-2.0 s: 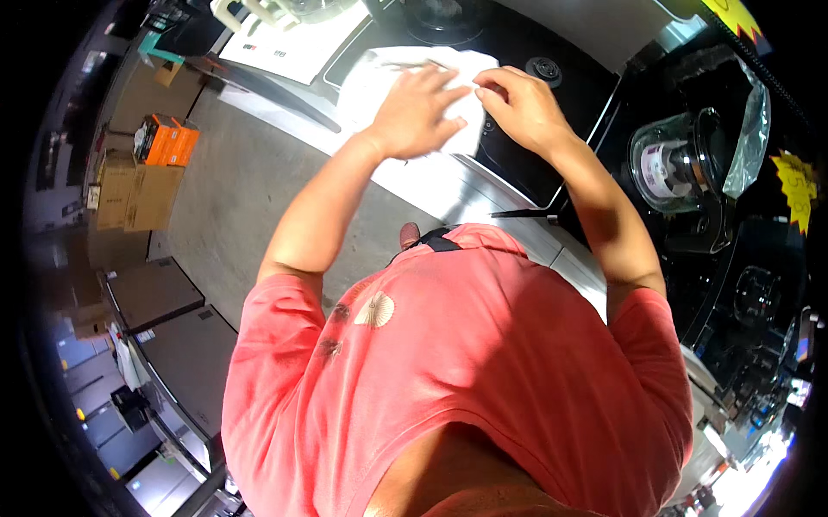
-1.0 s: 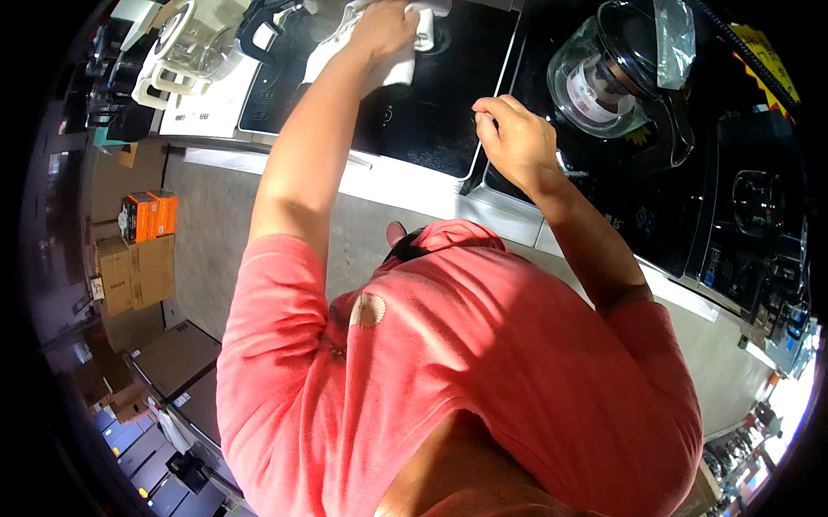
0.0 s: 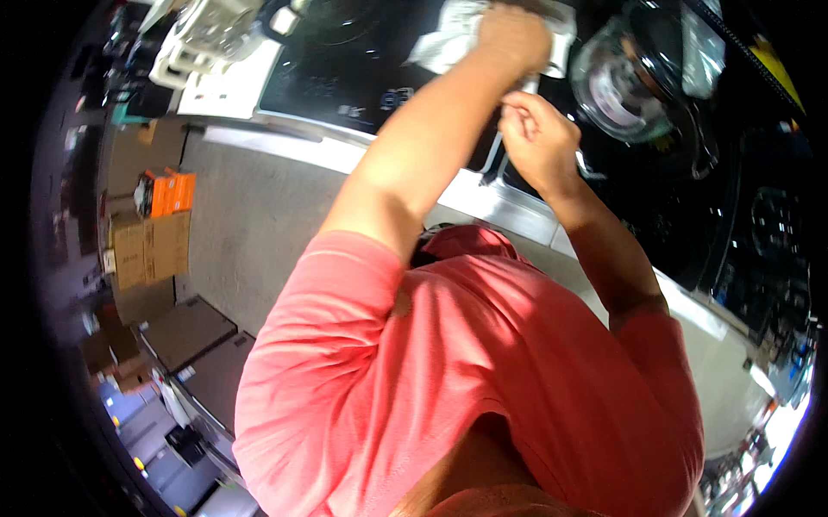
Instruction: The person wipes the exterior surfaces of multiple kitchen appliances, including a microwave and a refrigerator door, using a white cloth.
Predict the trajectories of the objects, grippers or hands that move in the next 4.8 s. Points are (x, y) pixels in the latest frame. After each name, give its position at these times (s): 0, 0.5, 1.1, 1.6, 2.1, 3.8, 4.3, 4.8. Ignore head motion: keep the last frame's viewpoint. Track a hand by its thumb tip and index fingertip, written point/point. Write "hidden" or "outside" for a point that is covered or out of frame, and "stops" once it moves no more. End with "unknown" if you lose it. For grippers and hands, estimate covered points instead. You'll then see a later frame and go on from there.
white cloth: (498, 34) (403, 117) (300, 87) (243, 103) (216, 94) (284, 135) (252, 104) (353, 123)
left hand: (540, 50)/(526, 37) (445, 129)/(446, 103) (311, 71)/(308, 61) (243, 92)/(239, 84) (212, 84)/(210, 83) (272, 134)/(283, 123) (245, 96)/(235, 102) (333, 120)/(352, 119)
right hand: (506, 109)/(508, 100) (540, 102)/(541, 92) (505, 110)/(502, 103) (464, 109)/(462, 101) (491, 114)/(491, 105) (212, 99)/(208, 98) (216, 95)/(216, 92) (219, 91)/(220, 91)

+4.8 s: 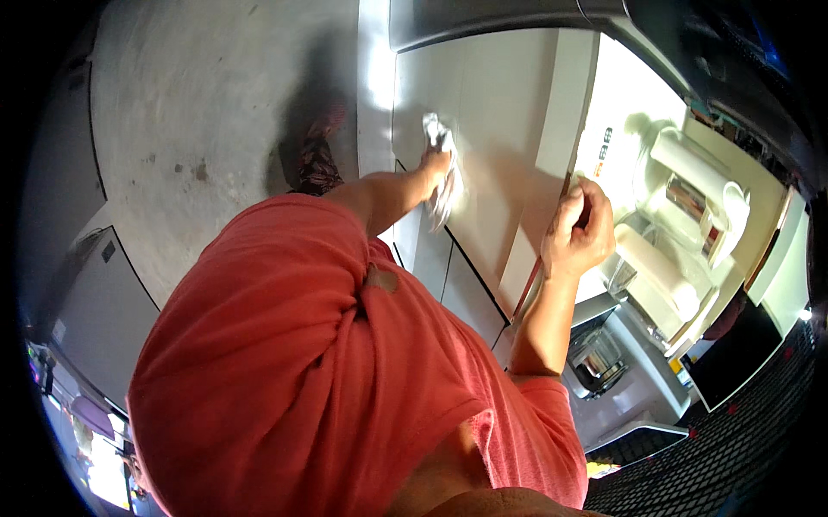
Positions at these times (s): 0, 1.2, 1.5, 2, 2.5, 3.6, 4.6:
white cloth: (442, 165) outside outside outside outside outside hidden
left hand: (444, 141)/(444, 150) (612, 20)/(649, 15) outside outside outside/(655, 1) outside unknown
right hand: (579, 191)/(578, 182) (568, 191)/(570, 187) (567, 200)/(573, 190) (559, 205)/(567, 192) (558, 207)/(567, 196) (552, 216)/(563, 204) (541, 222)/(555, 209)

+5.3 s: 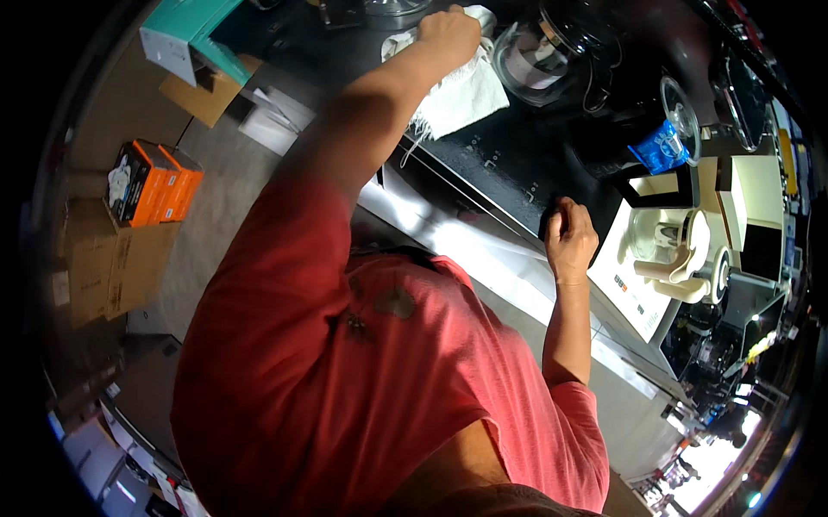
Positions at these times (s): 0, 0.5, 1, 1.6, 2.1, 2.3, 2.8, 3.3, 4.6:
white cloth: (450, 80) (455, 71) (342, 76) (245, 42) (243, 43) (266, 61) (284, 54) (287, 62) (419, 185)
left hand: (473, 34)/(459, 32) (474, 20)/(466, 20) (340, 65)/(347, 44) (234, 30)/(241, 15) (240, 23)/(237, 21) (258, 46)/(253, 43) (314, 8)/(310, 11) (299, 24)/(297, 17) (414, 158)/(437, 149)
right hand: (557, 216)/(559, 204) (566, 214)/(568, 205) (570, 217)/(573, 208) (577, 221)/(581, 212) (578, 223)/(582, 214) (577, 223)/(581, 214) (575, 217)/(579, 208) (574, 218)/(580, 209) (447, 228)/(454, 198)

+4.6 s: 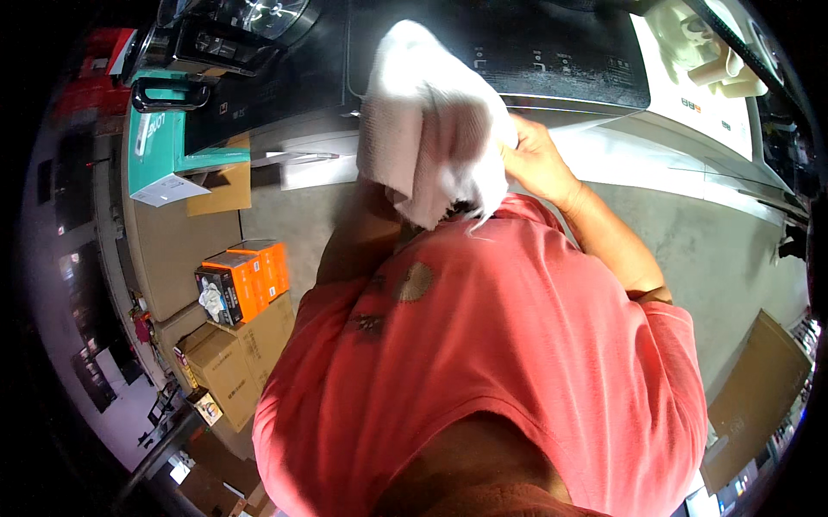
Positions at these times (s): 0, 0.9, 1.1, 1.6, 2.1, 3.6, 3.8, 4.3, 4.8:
white cloth: (431, 127) (427, 34) (335, 67) (550, 46) (657, 80) (568, 127) (616, 134) (605, 122) (660, 135)
left hand: (407, 107)/(424, 85) (292, 121)/(287, 103) (286, 115)/(279, 100) (284, 113)/(278, 99) (497, 80)/(509, 62) (669, 98)/(682, 98) (671, 102)/(682, 99) (679, 106)/(684, 96) (677, 107)/(683, 97)
right hand: (482, 146)/(472, 115) (427, 82)/(417, 36) (342, 122)/(320, 96) (534, 64)/(541, 44) (644, 102)/(656, 96) (588, 121)/(586, 122) (624, 130)/(624, 132) (594, 120)/(606, 113) (739, 152)/(742, 150)

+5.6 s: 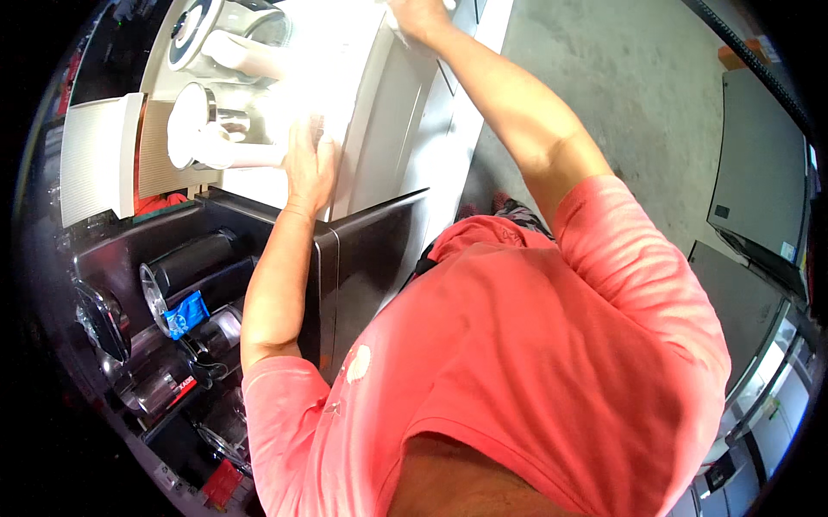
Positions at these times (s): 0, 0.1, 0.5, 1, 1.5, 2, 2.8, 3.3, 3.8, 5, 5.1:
white cloth: (404, 18) (392, 50) (436, 82) outside outside outside outside outside outside outside outside
left hand: (322, 144)/(307, 114) (332, 148)/(315, 120) (354, 105)/(337, 79) outside outside outside (330, 2)/outside (336, 5)/outside outside outside outside
right hand: (389, 5)/(391, 7) (390, 11)/(390, 13) (430, 64)/(428, 62) outside outside outside outside outside outside outside outside

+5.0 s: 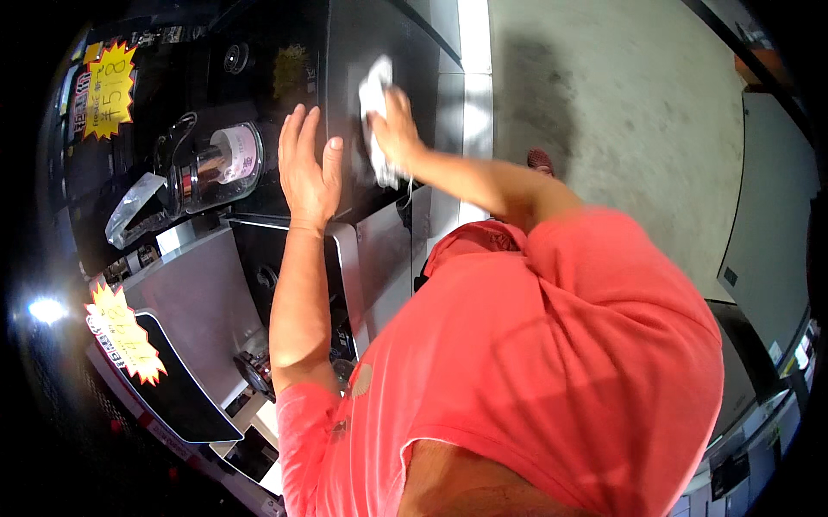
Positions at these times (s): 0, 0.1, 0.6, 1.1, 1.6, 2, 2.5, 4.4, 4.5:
white cloth: (379, 121) (366, 59) (417, 170) (417, 124) (366, 40) (379, 13) outside outside outside
left hand: (336, 137)/(313, 112) (334, 139)/(314, 115) (329, 153)/(313, 126) (329, 153)/(313, 128) (327, 154)/(310, 129) (328, 154)/(312, 131) (338, 185)/(322, 158) outside outside
right hand: (368, 117)/(377, 91) (357, 48)/(368, 31) (419, 119)/(415, 123) (413, 90)/(411, 92) (351, 49)/(367, 16) (372, 11)/outside outside outside unknown

